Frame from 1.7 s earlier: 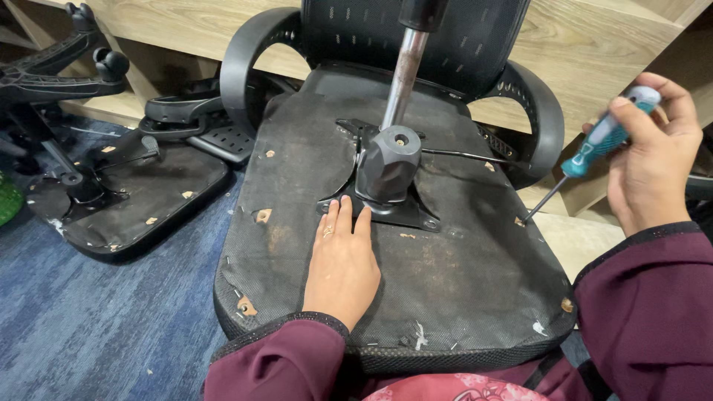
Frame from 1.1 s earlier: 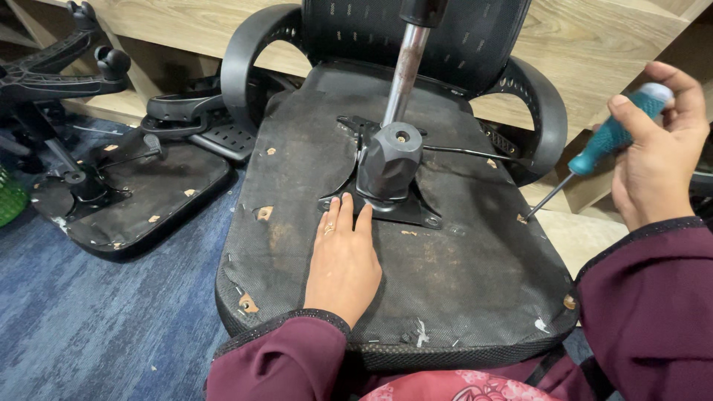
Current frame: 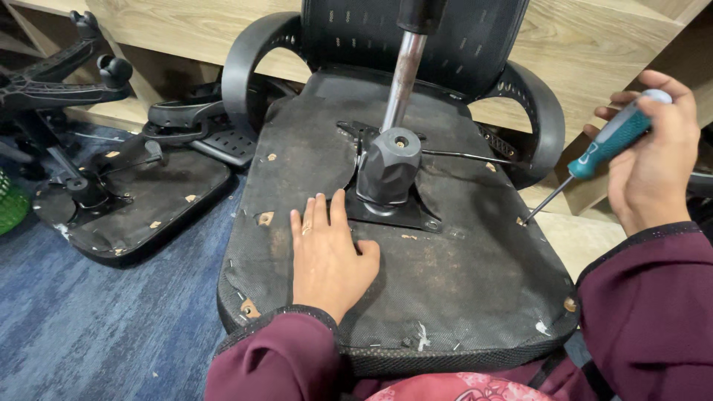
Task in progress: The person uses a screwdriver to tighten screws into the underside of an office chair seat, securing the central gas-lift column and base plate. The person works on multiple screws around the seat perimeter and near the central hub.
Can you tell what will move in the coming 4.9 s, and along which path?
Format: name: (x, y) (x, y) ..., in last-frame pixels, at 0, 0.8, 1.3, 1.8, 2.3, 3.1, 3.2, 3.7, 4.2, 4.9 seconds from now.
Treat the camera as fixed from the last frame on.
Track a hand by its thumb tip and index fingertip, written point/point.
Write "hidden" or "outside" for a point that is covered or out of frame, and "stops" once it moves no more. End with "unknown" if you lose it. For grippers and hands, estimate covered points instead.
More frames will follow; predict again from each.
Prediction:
teal and grey screwdriver: (600, 148) (596, 145) (583, 138) (591, 145) (595, 144) (604, 152) stops
black base plate with gas-lift column: (390, 168) (397, 170) (405, 171) (404, 170) (405, 170) (403, 172) (403, 172) (405, 172) stops
left hand: (359, 240)/(332, 187) (359, 236)/(340, 206) (351, 234)/(340, 206) (349, 231)/(345, 206) (348, 232)/(346, 206) (347, 234)/(347, 209) (347, 234)/(347, 209) (348, 234)/(347, 209) (375, 230)/(347, 200) (375, 231)/(348, 205)
right hand: (647, 106)/(651, 80) (617, 107)/(651, 79) (626, 101)/(622, 70) (658, 99)/(630, 76) (652, 105)/(644, 82) (617, 110)/(639, 93) (630, 104)/(647, 90) (620, 118)/(647, 92) (612, 115)/(629, 97) (636, 127)/(637, 88)

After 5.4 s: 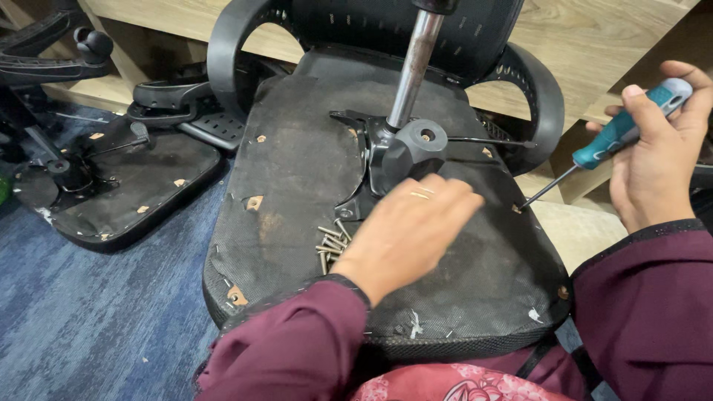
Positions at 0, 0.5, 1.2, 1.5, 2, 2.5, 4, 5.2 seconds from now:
teal and grey screwdriver: (609, 139) (602, 134) (609, 138) (602, 131) (606, 134) (598, 133) (597, 129) (606, 133)
left hand: (439, 232)/(464, 206) (440, 219)/(445, 210) (440, 225)/(449, 218) (447, 239)/(465, 207) (370, 230)/(338, 201) (362, 225)/(344, 203) (456, 220)/(460, 204) (450, 238)/(472, 221)
right hand: (629, 103)/(665, 80) (641, 103)/(658, 64) (620, 92)/(674, 68) (646, 104)/(664, 68) (640, 100)/(659, 73) (641, 101)/(654, 61) (642, 97)/(659, 58) (619, 89)/(658, 63)

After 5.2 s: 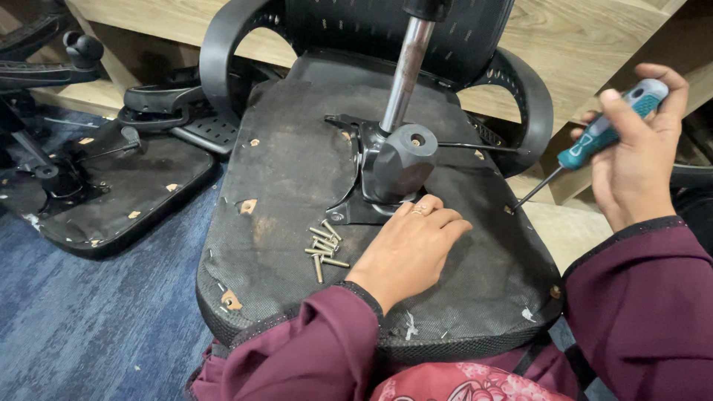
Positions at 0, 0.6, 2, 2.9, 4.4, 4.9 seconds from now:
teal and grey screwdriver: (593, 139) (595, 146) (614, 149) (634, 190) (660, 222) (626, 185)
silver screw: hidden hidden hidden hidden (355, 244) (412, 244)
left hand: (443, 244)/(464, 227) (386, 248)/(355, 202) (343, 267)/(342, 231) (407, 248)/(402, 247) (345, 246)/(349, 230) (396, 254)/(393, 247)
right hand: (604, 97)/(640, 72) (656, 108)/(657, 82) (644, 124)/(669, 94) (666, 165)/outside outside (668, 157)/(710, 145)

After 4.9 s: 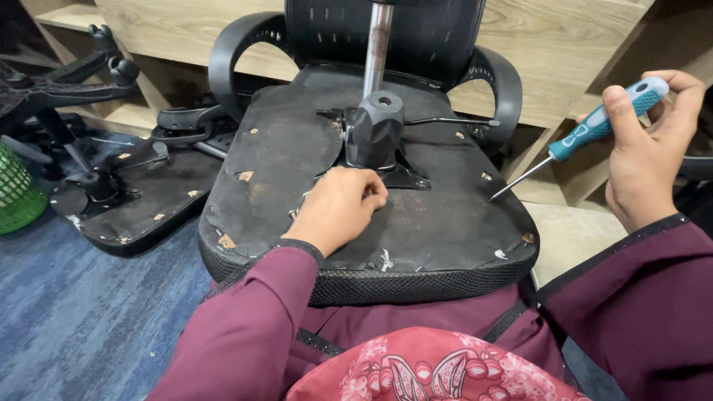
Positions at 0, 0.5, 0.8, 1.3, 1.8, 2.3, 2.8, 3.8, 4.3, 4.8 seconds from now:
teal and grey screwdriver: (584, 134) (592, 143) (620, 140) (634, 133) (637, 124) (633, 122) (627, 123) (619, 126) (612, 128) (620, 133)
silver screw: (390, 190) (441, 188) (473, 187) (539, 222) (540, 226) (539, 226) (542, 227) stops
left hand: (378, 201)/(376, 197) (363, 200)/(354, 199) (474, 188)/(470, 181) (540, 221)/(535, 214) (537, 230)/(540, 220) (531, 227)/(534, 209) (527, 228)/(534, 217) (542, 235)/(542, 227) (542, 233)/(534, 224) (542, 240)/(532, 229)
right hand: (613, 102)/(649, 88) (629, 112)/(658, 104) (662, 108)/(684, 94) (672, 95)/(693, 76) (689, 73)/(702, 52) (694, 68)/(696, 45) (681, 68)/(681, 46) (689, 78)/(677, 36) (689, 67)/(669, 43) (645, 74)/(673, 53)

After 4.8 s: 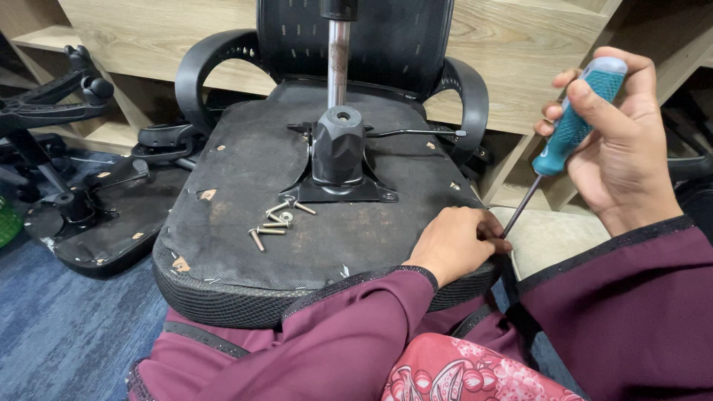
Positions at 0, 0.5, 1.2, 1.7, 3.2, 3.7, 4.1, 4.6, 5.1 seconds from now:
right hand: (577, 81)/(603, 60) (587, 83)/(573, 57) (594, 88)/(581, 77) (623, 68)/(584, 47) (609, 76)/(605, 61) (588, 85)/(613, 60) (611, 82)/(601, 53) (637, 70)/(598, 68) (628, 76)/(602, 59)

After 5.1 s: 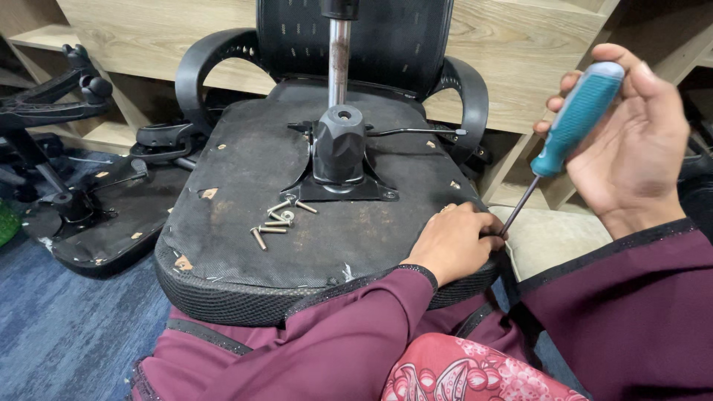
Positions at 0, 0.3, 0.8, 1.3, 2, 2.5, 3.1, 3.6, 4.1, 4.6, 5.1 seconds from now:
teal and grey screwdriver: (561, 140) (545, 140) (550, 141) (558, 144) (554, 142) (553, 142) (557, 145) (546, 139) (565, 142) (576, 146) (566, 146)
right hand: (629, 75)/(603, 59) (599, 81)/(587, 56) (617, 88)/(584, 54) (610, 84)/(601, 66) (598, 83)/(588, 82) (607, 84)/(586, 75) (601, 87)/(600, 70) (609, 83)/(586, 61) (638, 73)/(596, 69) (634, 66)/(612, 71) (591, 81)/(611, 69)

